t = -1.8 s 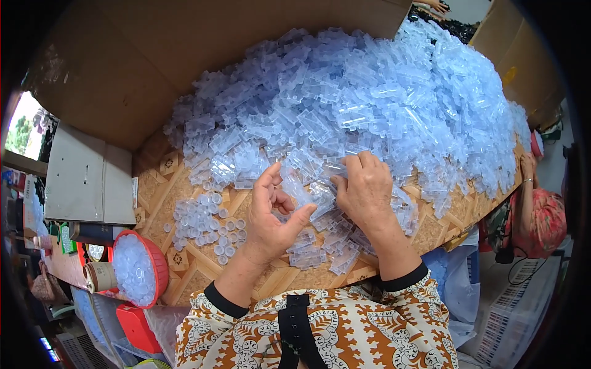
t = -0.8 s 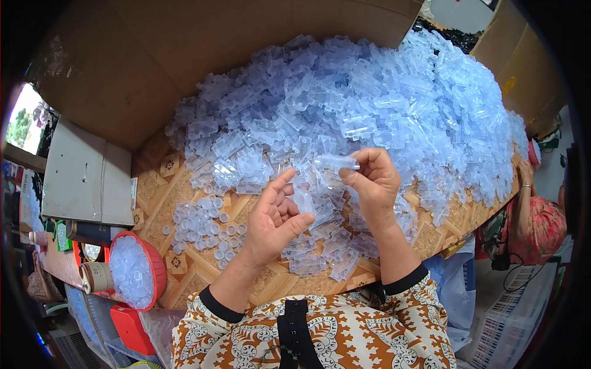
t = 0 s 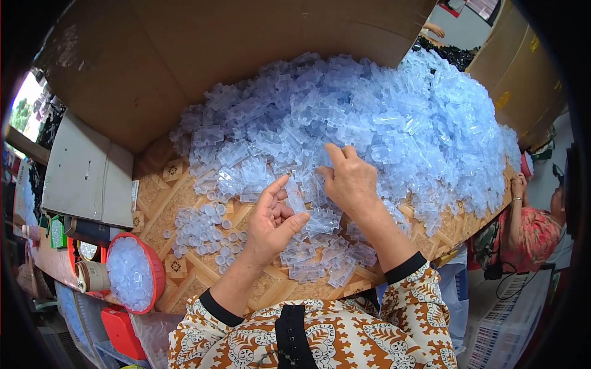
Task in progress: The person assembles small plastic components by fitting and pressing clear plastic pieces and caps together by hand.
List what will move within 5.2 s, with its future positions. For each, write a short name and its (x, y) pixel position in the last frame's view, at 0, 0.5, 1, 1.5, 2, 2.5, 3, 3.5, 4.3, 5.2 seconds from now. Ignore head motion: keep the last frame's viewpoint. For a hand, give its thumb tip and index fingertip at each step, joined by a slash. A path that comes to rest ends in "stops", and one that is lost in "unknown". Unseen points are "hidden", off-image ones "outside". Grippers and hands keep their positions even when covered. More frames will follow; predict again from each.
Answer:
clear plastic shell half: (295, 196) (296, 196) (305, 204) (309, 241) (293, 275) (297, 288) (301, 288) (298, 288) (271, 293) (251, 295)
clear plastic shell half: hidden (328, 176) (316, 204) (320, 240) (304, 274) (306, 287) (311, 288) (307, 287) (275, 297) (254, 299)
left hand: (306, 217)/(284, 178) (307, 215)/(282, 173) (311, 231)/(294, 175) (315, 270)/(299, 208) (301, 302)/(287, 245) (305, 313)/(289, 259) (309, 312)/(294, 259) (305, 309)/(292, 261) (284, 303)/(268, 278) (258, 304)/(245, 285)
right hand: (328, 170)/(333, 148) (332, 176)/(341, 169) (320, 228)/(323, 200) (320, 265)/(325, 213) (305, 304)/(303, 250) (307, 311)/(306, 268) (311, 310)/(310, 272) (304, 305)/(303, 273) (287, 294)/(281, 281) (266, 275)/(261, 274)

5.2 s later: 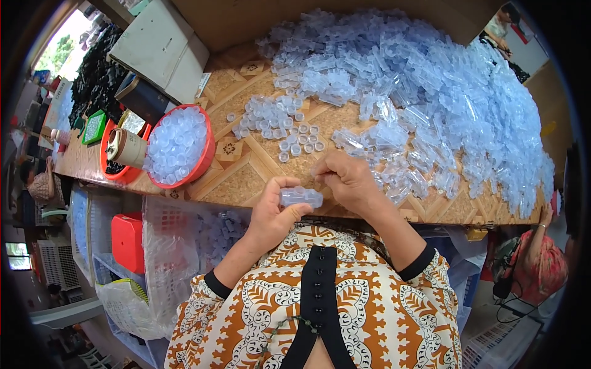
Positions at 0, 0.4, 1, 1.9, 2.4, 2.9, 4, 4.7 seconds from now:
clear plastic shell half: (300, 196) (321, 203) (332, 206) (337, 210) (346, 220) (343, 212) hidden hidden
clear plastic shell half: (302, 200) (323, 208) (333, 211) (339, 214) (346, 223) (344, 214) hidden hidden
small round plastic cap: (315, 176) (327, 186) (347, 202) hidden hidden hidden hidden hidden
left hand: (306, 206)/(297, 184) (330, 212)/(324, 175) (340, 215)/(331, 174) (338, 226)/(353, 175) (331, 225)/(366, 191) (339, 221)/(364, 189) (287, 212)/(290, 198) (327, 149)/(333, 128)
right hand: (321, 178)/(319, 173) (334, 202)/(323, 187) (346, 203)/(340, 191) (344, 214)/(337, 187) (347, 220)/(337, 195) (343, 207)/(337, 186) (345, 148)/(341, 129) (373, 110)/(375, 99)

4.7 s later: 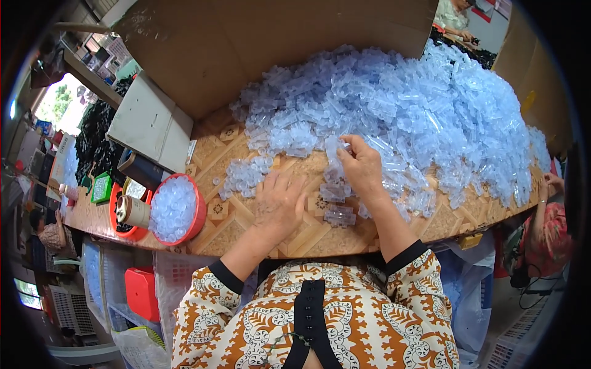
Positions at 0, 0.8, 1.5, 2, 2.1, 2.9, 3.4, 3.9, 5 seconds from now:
clear plastic shell half: (334, 150) (344, 142) (339, 150) (338, 151) (338, 149) (338, 159) (338, 161) (338, 162) (286, 226)
clear plastic shell half: hidden (332, 143) (327, 152) (328, 155) (328, 155) (330, 160) (330, 161) (331, 162) (283, 222)
left hand: (301, 197)/(302, 177) (328, 159)/(334, 150) (336, 170)/(321, 145) (335, 171)/(322, 139) (334, 173)/(323, 140) (337, 182)/(326, 142) (336, 184)/(329, 144) (336, 184)/(329, 144) (284, 229)/(282, 214)
right hand: (338, 152)/(339, 141) (348, 146)/(349, 135) (345, 156)/(340, 135) (340, 165)/(337, 132) (341, 166)/(340, 125) (339, 185)/(337, 138) (337, 187)/(337, 140) (336, 185)/(337, 141) (314, 203)/(296, 186)

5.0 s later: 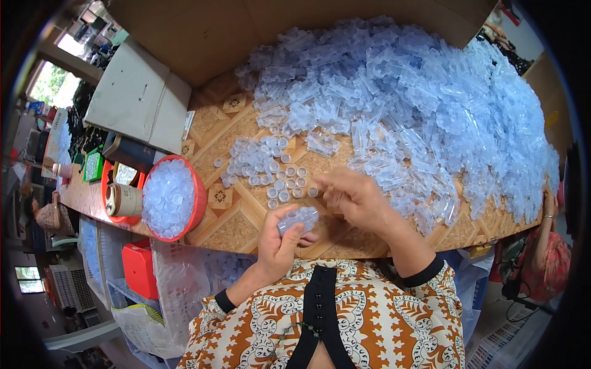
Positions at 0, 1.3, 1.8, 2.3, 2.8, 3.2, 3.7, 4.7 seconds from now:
clear plastic shell half: (299, 222) (309, 233) (323, 241) (328, 253) (333, 253) (335, 255) (234, 223) (221, 230)
clear plastic shell half: (296, 218) (305, 231) (320, 239) (326, 251) (332, 251) (334, 254) (231, 222) (217, 230)
small round plastic cap: (313, 191) (323, 223) hidden hidden hidden hidden hidden hidden
left hand: (297, 226)/(295, 207) (316, 231)/(310, 211) (329, 242)/(326, 212) (328, 254)/(340, 224) (330, 256)/(349, 229) (331, 254)/(353, 229) (242, 235)/(241, 218) (333, 218)/(334, 197)
right hand: (334, 197)/(314, 178) (319, 221)/(308, 220) (334, 230)/(328, 223) (335, 243)/(324, 227) (334, 240)/(325, 233) (335, 241)/(328, 231) (359, 212)/(359, 198) (356, 213)/(348, 203)

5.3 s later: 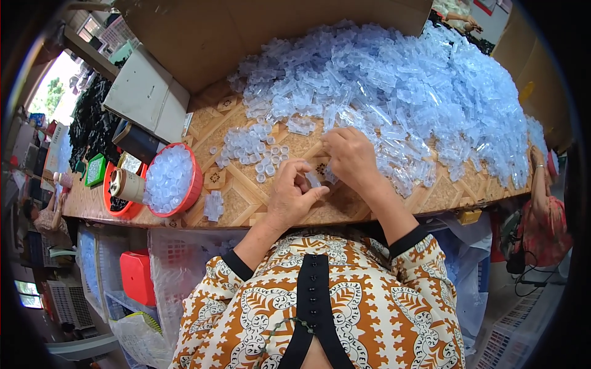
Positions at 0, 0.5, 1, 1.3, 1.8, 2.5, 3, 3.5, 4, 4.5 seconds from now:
clear plastic shell half: (313, 181) (307, 177) (305, 173) (303, 169) (288, 186) (295, 188) (301, 188) (303, 189) (304, 191) (306, 193)
clear plastic shell half: (331, 175) (331, 175) (331, 175) (331, 175) (305, 189) (302, 185) (301, 186) (302, 188) (302, 191) (305, 192)
clear plastic shell half: (301, 125) (307, 140) stops
clear plastic shell half: hidden hidden (313, 116) (320, 135) (325, 145) (333, 162) stops
left hand: (326, 193)/(310, 172) (318, 184)/(301, 166) (318, 181)/(301, 163) (312, 180)/(298, 161) (299, 201)/(283, 179) (302, 207)/(291, 180) (306, 212)/(299, 182) (309, 216)/(302, 186) (310, 219)/(303, 188) (312, 220)/(306, 191)
right hand: (334, 150)/(326, 145) (327, 143)/(322, 137) (328, 121)/(323, 119) (336, 128)/(333, 127) (319, 186)/(311, 173) (310, 207)/(311, 163) (310, 213)/(310, 166) (312, 215)/(313, 167) stops

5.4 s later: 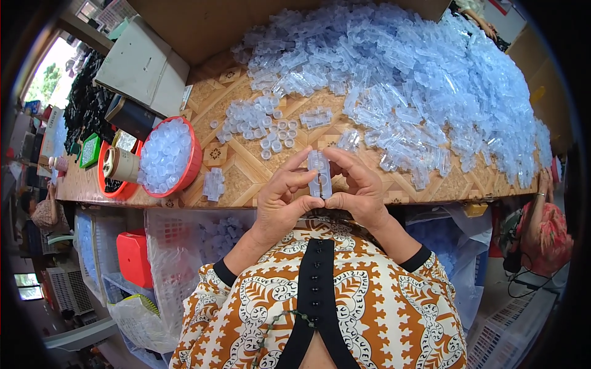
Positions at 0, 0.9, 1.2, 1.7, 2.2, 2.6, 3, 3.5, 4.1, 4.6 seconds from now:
clear plastic shell half: (315, 174) (316, 176) (317, 175) (316, 177) (314, 174) (300, 181) (276, 181) (287, 183) (289, 181) (305, 189)
clear plastic shell half: (325, 174) (325, 176) (326, 175) (325, 177) (321, 177) (303, 185) (279, 186) (289, 187) (292, 185) (307, 193)
small round plastic cap: hidden hidden hidden hidden hidden hidden hidden (301, 143) (295, 168) hidden
left hand: (319, 204)/(315, 174) (319, 206)/(316, 176) (319, 204)/(317, 174) (318, 205)/(316, 174) (318, 195)/(319, 165) (307, 190)/(304, 172) (285, 188)/(276, 174) (293, 192)/(287, 176) (296, 192)/(286, 170) (309, 193)/(298, 164)
right hand: (324, 204)/(327, 151) (323, 204)/(326, 153) (321, 203)/(325, 153) (322, 204)/(323, 154) (313, 194)/(322, 152) (317, 187)/(312, 162) (296, 152)/(292, 145) (303, 147)/(301, 140) (306, 169)/(298, 166) (315, 176)/(302, 171)

